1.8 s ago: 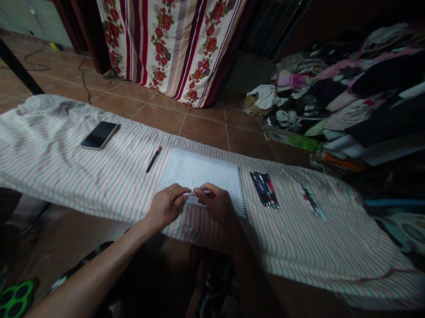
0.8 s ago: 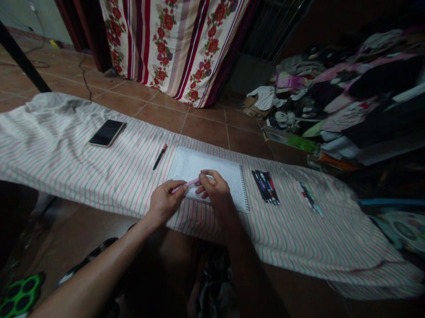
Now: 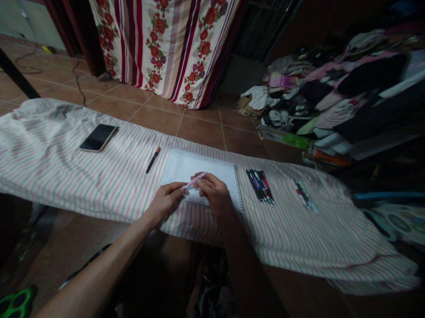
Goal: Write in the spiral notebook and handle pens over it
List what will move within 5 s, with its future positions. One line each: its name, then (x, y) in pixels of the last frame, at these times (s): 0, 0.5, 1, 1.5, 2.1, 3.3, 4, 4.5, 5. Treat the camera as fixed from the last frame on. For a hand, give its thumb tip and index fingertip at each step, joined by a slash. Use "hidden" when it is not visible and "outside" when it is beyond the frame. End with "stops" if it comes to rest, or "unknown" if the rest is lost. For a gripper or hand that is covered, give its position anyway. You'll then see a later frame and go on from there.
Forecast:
right hand: (197, 180)/(195, 177) (196, 181)/(197, 175) (194, 181)/(196, 178) (191, 182)/(196, 181) (194, 180)/(199, 180) (194, 183)/(197, 182) (207, 176)/(204, 171) (208, 179)/(205, 176) (204, 182)/(204, 181)

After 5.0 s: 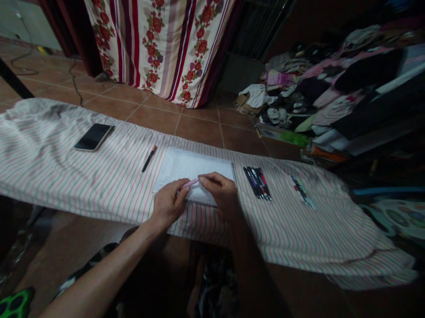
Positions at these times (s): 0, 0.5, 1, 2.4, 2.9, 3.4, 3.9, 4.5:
right hand: (199, 179)/(199, 178) (198, 177)/(202, 184) (198, 179)/(195, 174) (200, 177)/(204, 183) (204, 178)/(200, 174) (206, 177)/(201, 175) (204, 176)/(207, 183) (205, 175)/(202, 177)

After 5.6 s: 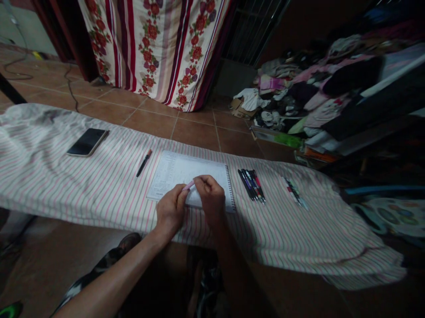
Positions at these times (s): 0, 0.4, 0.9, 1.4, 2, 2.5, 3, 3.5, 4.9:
left hand: (185, 191)/(190, 190) (190, 191)/(193, 189) (191, 196)/(195, 193) (194, 196)/(196, 190) (191, 190)/(195, 189) stops
right hand: (197, 178)/(195, 181) (197, 178)/(193, 176) (205, 176)/(201, 173) (204, 176)/(201, 175) (200, 178)/(198, 175) (202, 180)/(199, 175) (199, 180)/(203, 183) (200, 180)/(197, 175) (196, 184)/(197, 178)

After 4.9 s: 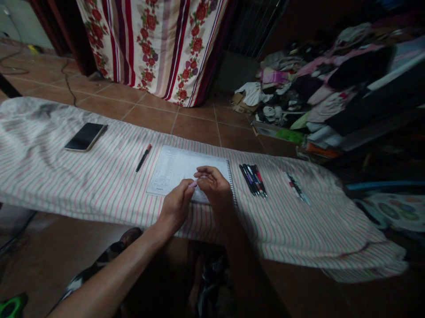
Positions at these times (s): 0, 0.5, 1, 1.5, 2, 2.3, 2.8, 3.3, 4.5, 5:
left hand: (193, 187)/(197, 186) (191, 191)/(191, 182) (189, 189)/(192, 187) (189, 191)/(190, 182) (191, 190)/(191, 183) (190, 189)/(191, 189) (187, 186)/(190, 189) (187, 188)/(190, 188) (185, 187)/(187, 187) (192, 188)/(191, 199)
right hand: (196, 179)/(198, 172) (193, 181)/(192, 181) (191, 179)/(192, 180) (190, 176)/(196, 181) (188, 178)/(194, 183) (187, 178)/(194, 185) (199, 173)/(194, 170) (195, 175)/(194, 178) (192, 174)/(194, 180) (195, 176)/(189, 175)

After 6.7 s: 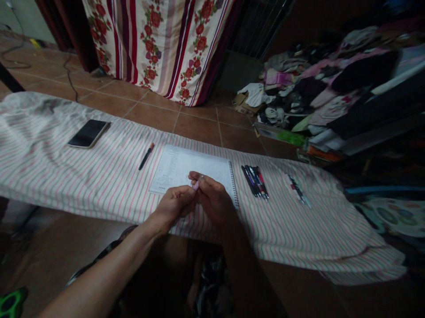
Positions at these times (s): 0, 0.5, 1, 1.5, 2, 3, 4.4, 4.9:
pink pen: (195, 185) (191, 186) (196, 187) (190, 185) (194, 187) (193, 187) (172, 174) (173, 179)
left hand: (196, 187)/(188, 204) (193, 190)/(190, 203) (197, 188)/(190, 204) (190, 189)/(190, 198) (196, 188)/(190, 205) (195, 192)/(195, 188) (171, 173)/(174, 173) (170, 173)/(171, 173)
right hand: (199, 178)/(190, 177) (194, 180)/(188, 182) (204, 179)/(196, 176) (195, 177)/(193, 181) (195, 183)/(190, 184) (191, 180)/(194, 184) (184, 188)/(179, 188) (178, 187)/(178, 184)

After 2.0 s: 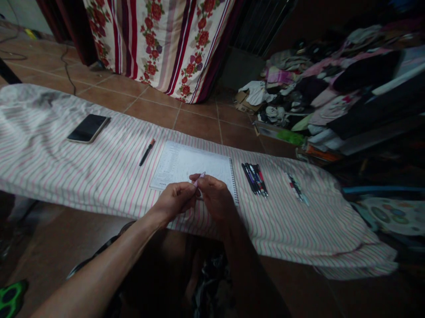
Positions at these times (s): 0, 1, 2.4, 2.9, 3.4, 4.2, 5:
pink pen: (197, 184) (196, 183) (174, 171) (176, 175) (172, 175) stops
left hand: (199, 184)/(193, 201) (197, 188)/(198, 184) (173, 169)/(176, 170) stops
right hand: (198, 179)/(193, 180) (194, 176)/(197, 181) (187, 184)/(181, 185) (180, 183)/(180, 180) (179, 181)/(177, 183) (179, 183)/(178, 182) (175, 182)/(172, 187)

